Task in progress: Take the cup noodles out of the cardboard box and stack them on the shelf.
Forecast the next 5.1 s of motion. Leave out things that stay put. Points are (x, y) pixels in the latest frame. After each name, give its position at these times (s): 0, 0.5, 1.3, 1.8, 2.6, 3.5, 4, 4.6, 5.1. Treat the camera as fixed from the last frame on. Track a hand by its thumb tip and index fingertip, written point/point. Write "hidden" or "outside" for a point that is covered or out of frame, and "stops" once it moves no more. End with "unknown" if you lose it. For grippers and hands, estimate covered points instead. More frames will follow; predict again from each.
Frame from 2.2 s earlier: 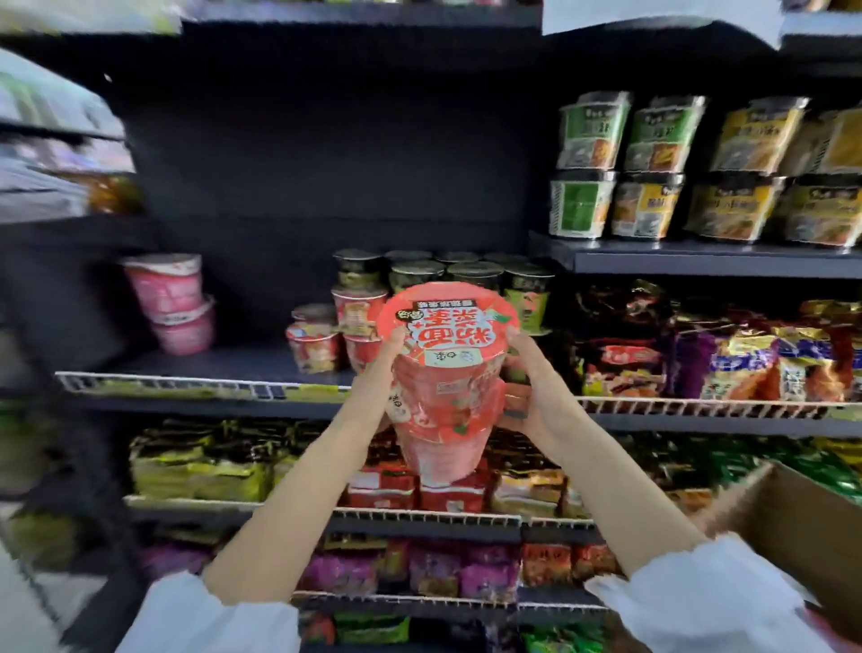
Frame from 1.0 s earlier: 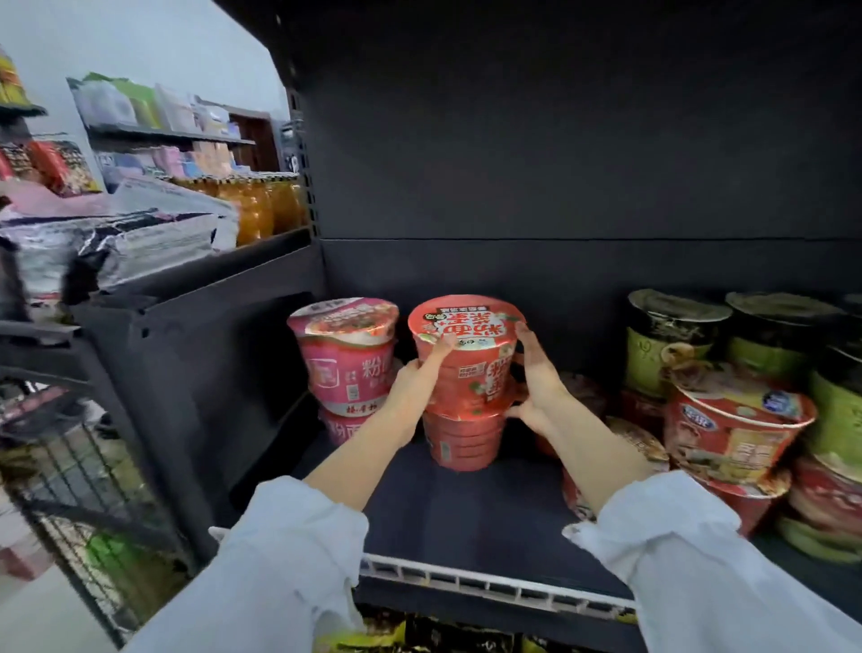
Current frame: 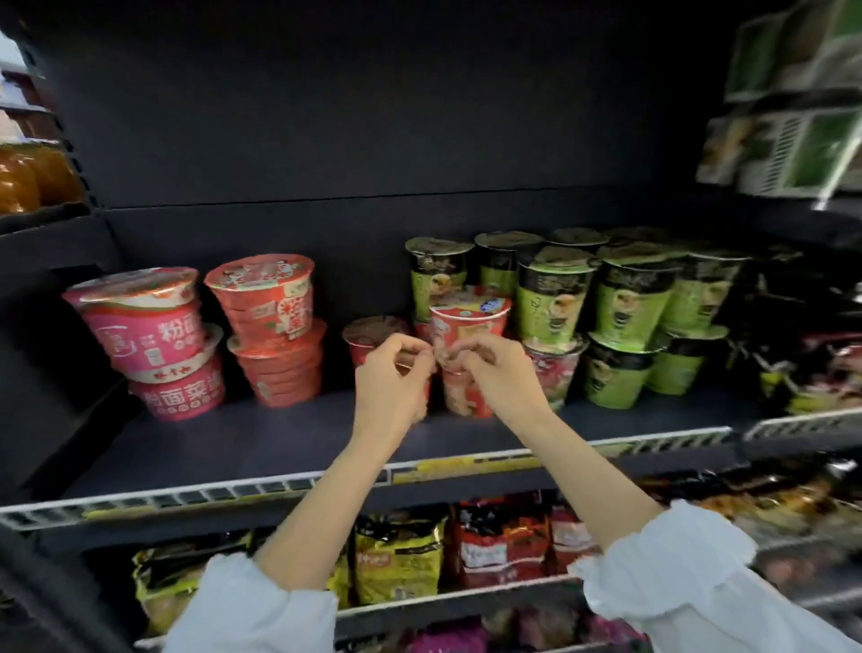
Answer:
small red noodle cup with blue logo: hidden hidden outside outside outside outside outside (308, 402) (281, 337)
small red noodle cup with blue logo: hidden hidden outside outside outside outside (812, 460) (391, 325) (343, 303)
left hand: (424, 352)/(433, 354) outside outside outside outside outside (712, 560)/(720, 555) (234, 435)/(242, 427) (227, 353)/(234, 356)
right hand: (464, 354)/(446, 354) outside outside outside outside outside outside (430, 356)/(437, 348) (353, 313)/(353, 317)

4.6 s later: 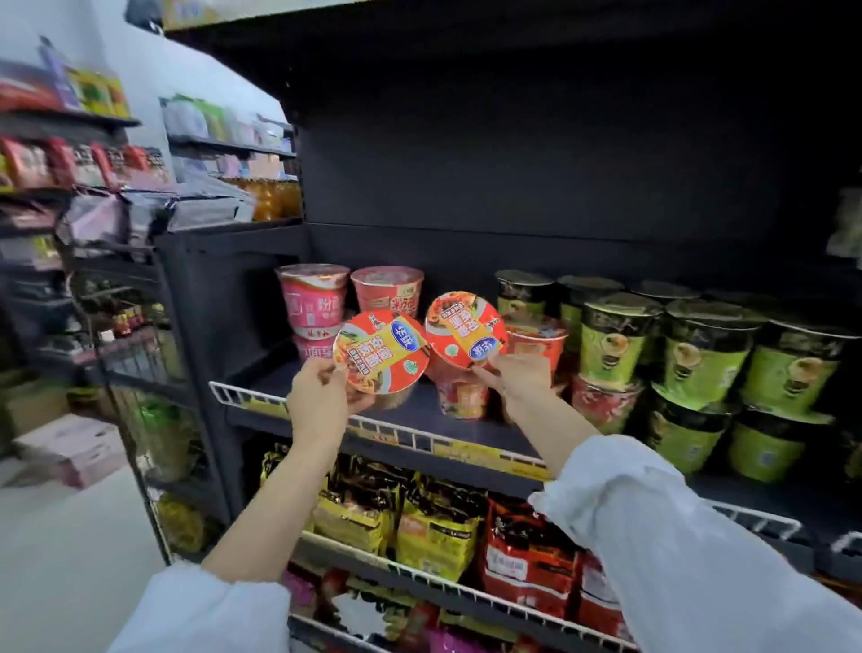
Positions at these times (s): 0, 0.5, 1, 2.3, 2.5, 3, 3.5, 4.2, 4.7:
small red noodle cup with blue logo: (381, 355) (389, 326) (412, 320) (459, 343) stops
small red noodle cup with blue logo: (465, 333) (445, 314) (450, 304) stops
left hand: (338, 365)/(343, 364) (354, 327)/(358, 330) (375, 312)/(383, 315) (759, 584)/(763, 588) outside outside outside unknown
right hand: (483, 360)/(491, 355) (449, 324)/(448, 326) (451, 298)/(448, 304) (832, 606)/(806, 607) outside outside outside unknown

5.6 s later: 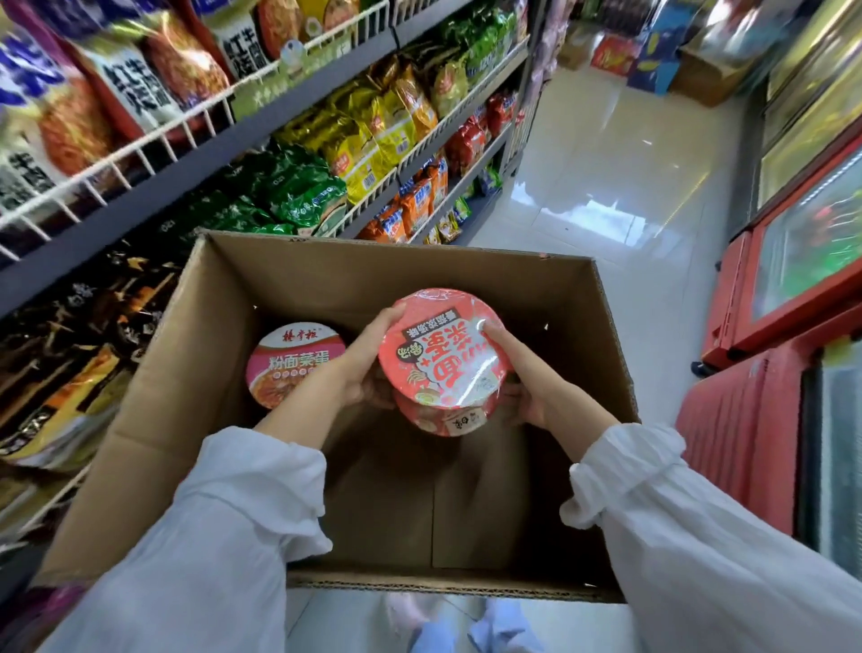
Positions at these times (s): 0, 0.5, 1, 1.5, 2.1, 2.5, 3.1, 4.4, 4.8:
red noodle bowl: (443, 350) (316, 355) hidden hidden hidden hidden hidden hidden hidden
red noodle bowl: (451, 412) (372, 454) hidden hidden hidden hidden hidden hidden hidden
left hand: (407, 302)/(425, 343) (168, 306)/(281, 336) unknown
right hand: (482, 328)/(474, 358) (400, 259)/(389, 333) unknown

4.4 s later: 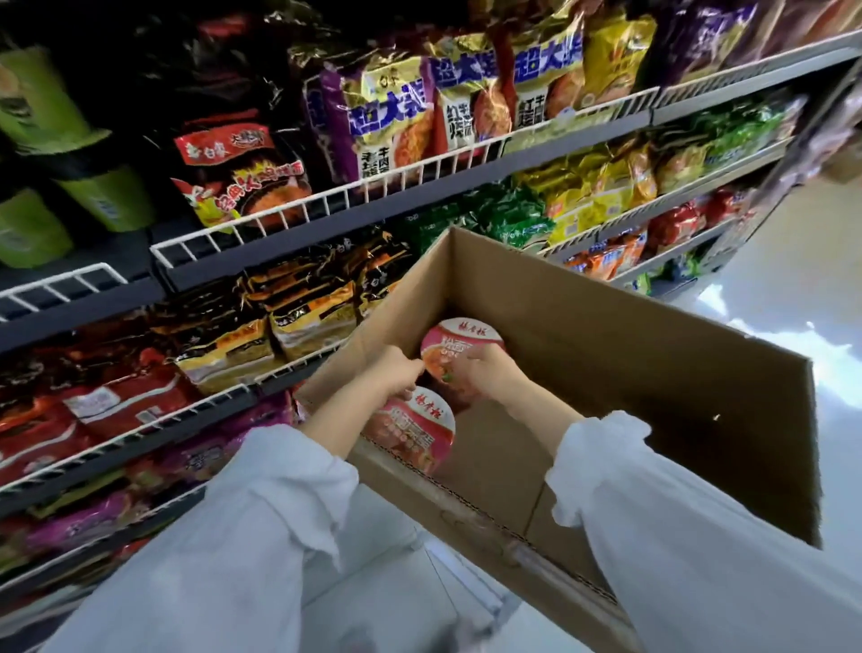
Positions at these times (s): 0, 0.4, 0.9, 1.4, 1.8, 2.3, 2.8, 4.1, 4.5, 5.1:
pink noodle bowl: (412, 428) (410, 431) (445, 396) (477, 319) (475, 317) (492, 319) (455, 216) hidden outside hidden
pink noodle bowl: (459, 351) (459, 351) (459, 351) (459, 351) (472, 350) (493, 372) (462, 329) hidden outside hidden
left hand: (416, 362)/(414, 371) (423, 401)/(404, 389) (436, 355)/(426, 343) (451, 315)/(435, 321) (455, 304)/(443, 332) (478, 298)/(474, 326) (414, 200)/(426, 228) unknown
right hand: (456, 362)/(454, 370) (431, 413)/(438, 417) (478, 379)/(474, 390) (512, 316)/(512, 327) (503, 312)/(491, 331) (544, 309)/(517, 325) (549, 170)/(509, 209) outside outside outside

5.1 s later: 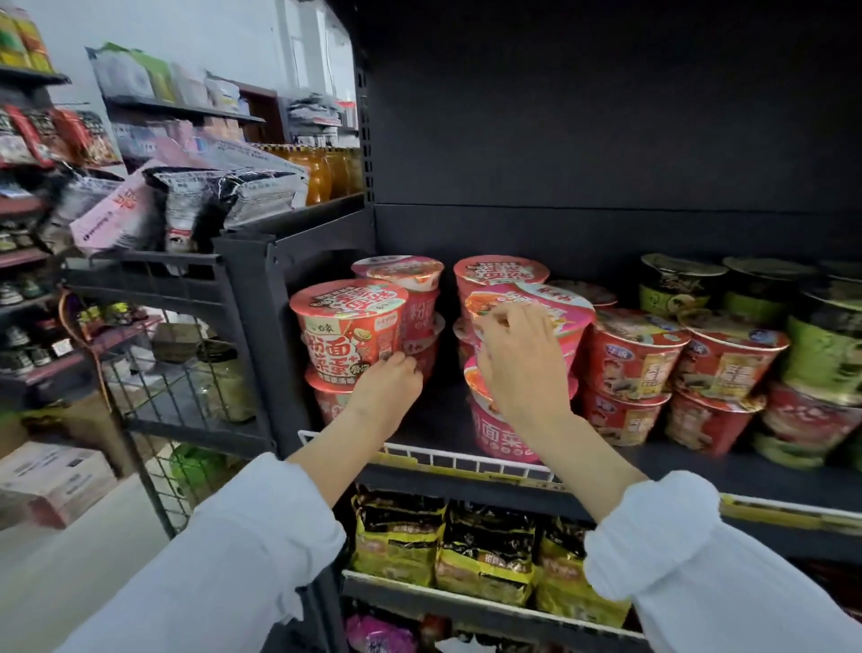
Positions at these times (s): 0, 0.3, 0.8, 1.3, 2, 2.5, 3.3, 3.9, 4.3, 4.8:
pink noodle bowl: (424, 350) (424, 350) (424, 350) (421, 345) (424, 340) (421, 338) (434, 333) (434, 336) (436, 337) (430, 346)
left hand: (398, 381)/(416, 364) (398, 382)/(409, 372) (380, 415)/(392, 403) (412, 373)/(420, 358) (419, 359)/(419, 339) (421, 359)/(426, 331) (423, 341)/(425, 331) (420, 348)/(424, 335) (422, 353)/(427, 336) (421, 365)/(416, 361)
right hand: (494, 354)/(489, 333) (439, 380)/(427, 352) (432, 360)/(426, 327) (443, 340)/(438, 331) (450, 342)/(432, 337) (440, 341)/(436, 337) (427, 277)/(420, 271) (439, 269)/(412, 267) (426, 267)/(428, 263) (432, 300)/(425, 303)

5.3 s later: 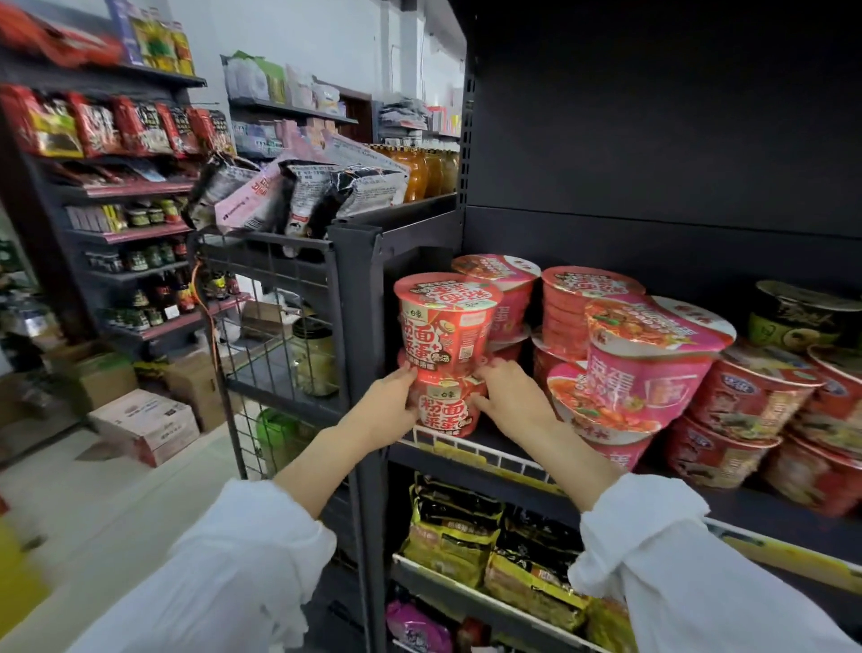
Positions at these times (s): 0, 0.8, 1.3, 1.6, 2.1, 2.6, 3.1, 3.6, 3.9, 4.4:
red noodle bowl: (550, 364) (550, 364) (550, 364) (550, 364) (550, 364) (550, 364) (563, 358) (564, 375) (565, 379) (559, 375)
red noodle bowl: (446, 401) (462, 404) (455, 400) (453, 401) (452, 401) (468, 400) (420, 379) stops
left hand: (419, 401)/(426, 361) (436, 388)/(451, 370) (410, 385)/(439, 374) (406, 392)/(436, 372) (403, 394)/(436, 377) (462, 383)/(485, 366) (538, 349)/(542, 341) (528, 354)/(545, 352) (544, 344)/(547, 341) (539, 349)/(540, 346)
right hand: (469, 394)/(474, 372) (489, 326)/(494, 298) (475, 311)/(462, 299) (432, 319)/(458, 300) (455, 317)/(477, 318) (537, 314)/(524, 299) (585, 278)/(583, 267) (590, 301)/(588, 290) (584, 301)/(585, 284) (577, 298)/(586, 289)

